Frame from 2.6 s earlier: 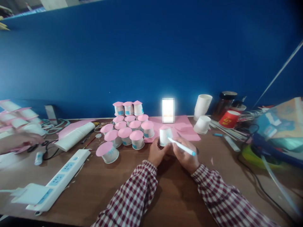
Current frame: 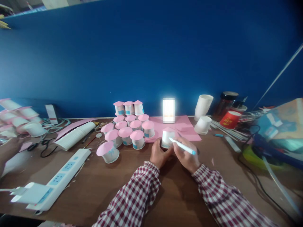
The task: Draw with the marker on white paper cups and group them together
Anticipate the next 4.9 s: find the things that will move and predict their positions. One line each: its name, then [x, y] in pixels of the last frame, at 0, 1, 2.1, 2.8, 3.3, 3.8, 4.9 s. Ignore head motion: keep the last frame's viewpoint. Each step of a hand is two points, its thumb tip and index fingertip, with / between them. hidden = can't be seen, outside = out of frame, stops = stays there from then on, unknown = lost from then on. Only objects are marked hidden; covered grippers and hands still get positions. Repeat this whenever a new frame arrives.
white paper cup: [168, 139] [168, 139] [166, 137] [162, 134] [163, 133] [165, 136] [167, 137]
left hand: [173, 146]/[167, 139] [174, 146]/[167, 140] [172, 144]/[165, 138] [167, 140]/[164, 134] [162, 136]/[162, 132] [164, 137]/[166, 135] [164, 139]/[167, 136]

